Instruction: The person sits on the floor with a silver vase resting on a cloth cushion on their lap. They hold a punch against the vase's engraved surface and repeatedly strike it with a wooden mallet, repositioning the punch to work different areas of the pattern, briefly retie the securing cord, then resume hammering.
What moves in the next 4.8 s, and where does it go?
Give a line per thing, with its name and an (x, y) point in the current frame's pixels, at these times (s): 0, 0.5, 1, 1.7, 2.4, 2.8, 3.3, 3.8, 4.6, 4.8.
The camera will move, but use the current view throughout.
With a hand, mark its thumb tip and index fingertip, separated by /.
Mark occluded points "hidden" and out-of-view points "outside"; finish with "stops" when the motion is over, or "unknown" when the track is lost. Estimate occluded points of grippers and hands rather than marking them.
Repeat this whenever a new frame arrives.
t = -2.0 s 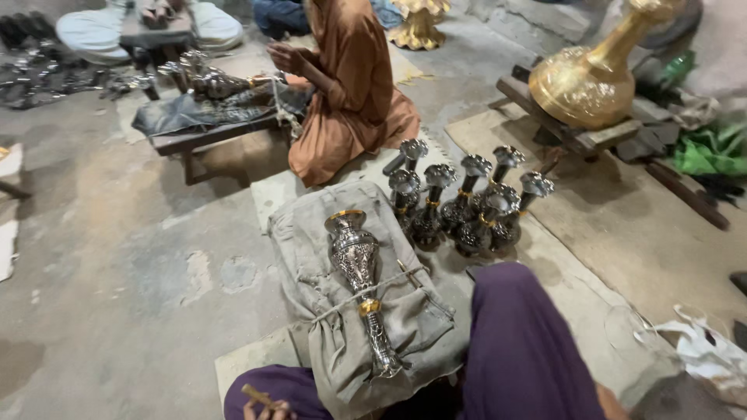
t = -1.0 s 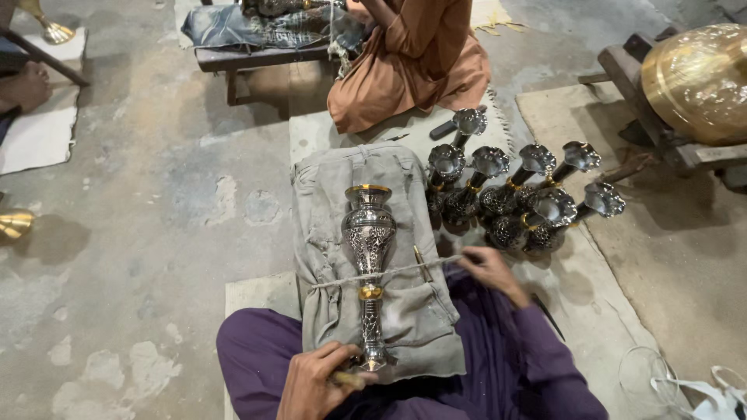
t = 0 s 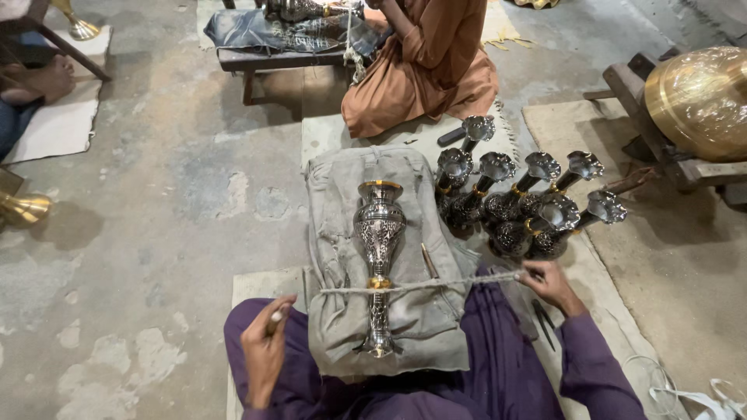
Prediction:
small engraving punch: (274, 323) (227, 379) (239, 373) (248, 371) (263, 315) (292, 269) (364, 233) (374, 237) stops
flat wooden mallet stick: hidden hidden hidden hidden hidden hidden hidden (568, 361) (456, 228) (446, 190)
left hand: (288, 309)/(288, 297) (243, 353)/(247, 349) (254, 349)/(259, 345) (262, 355)/(263, 350) (268, 315)/(266, 304) (311, 286)/(291, 254) (372, 256)/(358, 216) (375, 256)/(371, 224) stops
right hand: (508, 269)/(507, 270) (477, 250)/(474, 253) (467, 258)/(462, 246) (474, 299)/(479, 282) (391, 357)/(359, 340) (412, 378)/(391, 335) (520, 356)/(515, 345) (550, 335)/(560, 316) (474, 249)/(460, 206) (473, 226)/(464, 184)

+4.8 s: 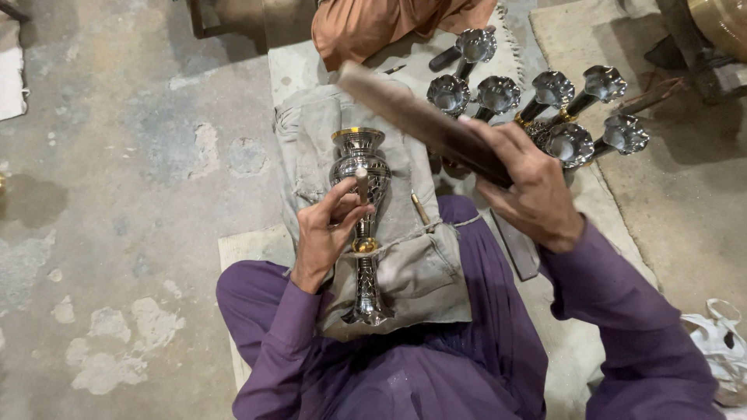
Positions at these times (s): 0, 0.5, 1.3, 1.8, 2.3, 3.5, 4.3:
flat wooden mallet stick: (438, 129) (432, 141) (459, 162) (461, 158) (463, 152) (448, 156) (435, 157)
right hand: (470, 169)/(458, 121) (469, 167)/(449, 129) (478, 179)/(468, 141) (476, 186)/(472, 137) (483, 179)/(477, 135) (478, 166)/(449, 133) (463, 164)/(440, 127)

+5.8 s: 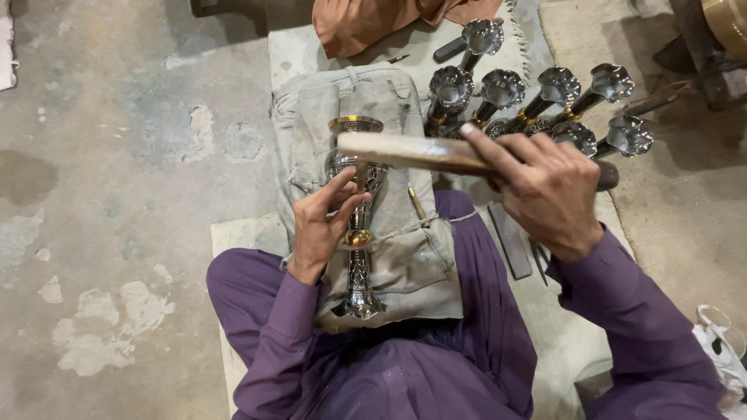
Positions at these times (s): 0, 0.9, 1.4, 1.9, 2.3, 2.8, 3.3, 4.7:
small engraving punch: (361, 178) (369, 175) (356, 175) (343, 175) (381, 177) stops
flat wooden mallet stick: (467, 157) (467, 158) (449, 107) (476, 144) (449, 166) (455, 167) (456, 172) (461, 178)
left hand: (360, 196)/(353, 166) (363, 197)/(360, 166) (361, 194)/(347, 166) (356, 190)/(336, 160) (372, 199)/(374, 165) (369, 198)/(374, 165) (369, 199)/(377, 166) (374, 199)/(382, 164)
right hand: (478, 171)/(474, 131) (483, 177)/(476, 131) (479, 140)/(469, 96) (489, 143)/(462, 114) (476, 189)/(460, 147) (471, 184)/(472, 145) (475, 179)/(472, 155) (477, 191)/(476, 170)

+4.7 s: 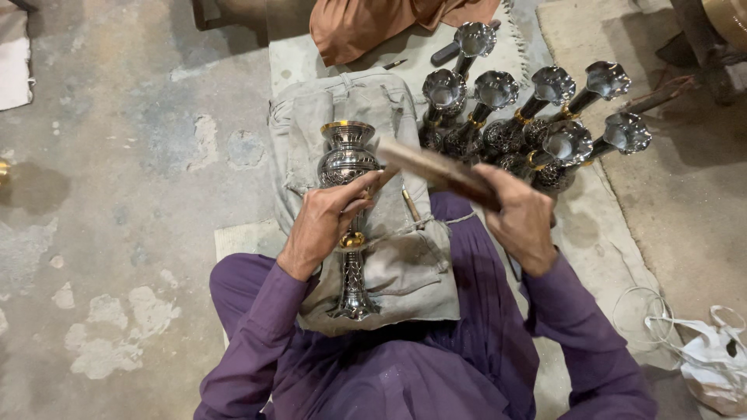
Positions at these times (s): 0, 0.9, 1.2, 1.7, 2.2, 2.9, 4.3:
small engraving punch: (382, 180) (370, 174) (370, 174) (375, 177) (342, 168) (379, 177) (382, 178)
flat wooden mallet stick: (459, 180) (457, 170) (442, 159) (462, 168) (495, 169) (451, 155) (466, 161)
left hand: (371, 203)/(377, 168) (362, 198)/(363, 163) (362, 200)/(363, 165) (367, 199)/(368, 165) (351, 195)/(337, 155) (370, 204)/(371, 164) (373, 204)/(376, 167)
right hand: (475, 192)/(473, 172) (481, 203)/(474, 165) (464, 183)/(456, 144) (476, 180)/(471, 149) (459, 240)/(468, 198) (482, 186)/(476, 141) (485, 179)/(481, 135)

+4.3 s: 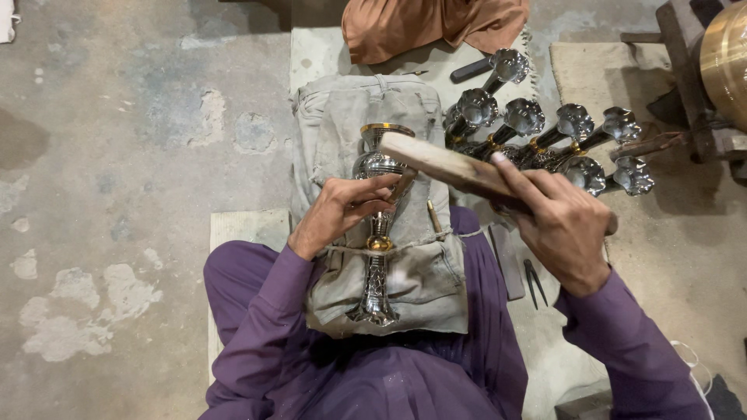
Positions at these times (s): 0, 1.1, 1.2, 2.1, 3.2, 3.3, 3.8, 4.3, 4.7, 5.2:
small engraving punch: (402, 184) (408, 187) (409, 187) (401, 173) (392, 177) (392, 177) (388, 175) (391, 175) stops
flat wooden mallet stick: (484, 180) (496, 173) (484, 184) (463, 137) (451, 165) (447, 163) (445, 142) (446, 129) (441, 143) (450, 146)
left hand: (388, 208)/(398, 173) (389, 210)/(404, 176) (391, 209)/(403, 175) (388, 203)/(394, 164) (380, 199)/(385, 165) (381, 199)/(385, 166) (382, 198)/(382, 165) (382, 199)/(384, 164) stops
right hand: (499, 200)/(504, 157) (493, 204)/(507, 161) (498, 200)/(502, 165) (491, 188)/(490, 134) (490, 198)/(470, 151) (493, 196)/(469, 150) (494, 171)/(475, 125) (486, 172)/(471, 121) (488, 175)/(471, 124) (493, 179)/(485, 129)

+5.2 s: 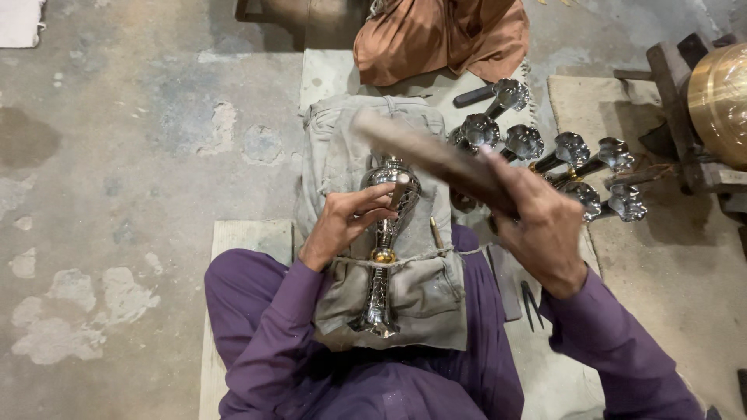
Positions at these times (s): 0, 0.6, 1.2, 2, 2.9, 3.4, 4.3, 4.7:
flat wooden mallet stick: (453, 167) (452, 181) (451, 175) (442, 175) (453, 180) (443, 172) (453, 176) (461, 185)
right hand: (493, 200)/(487, 152) (484, 211)/(487, 160) (484, 202)/(486, 163) (481, 185)/(462, 152) (488, 201)/(463, 157) (489, 193)/(468, 151) (478, 208)/(476, 154) (491, 206)/(476, 162)

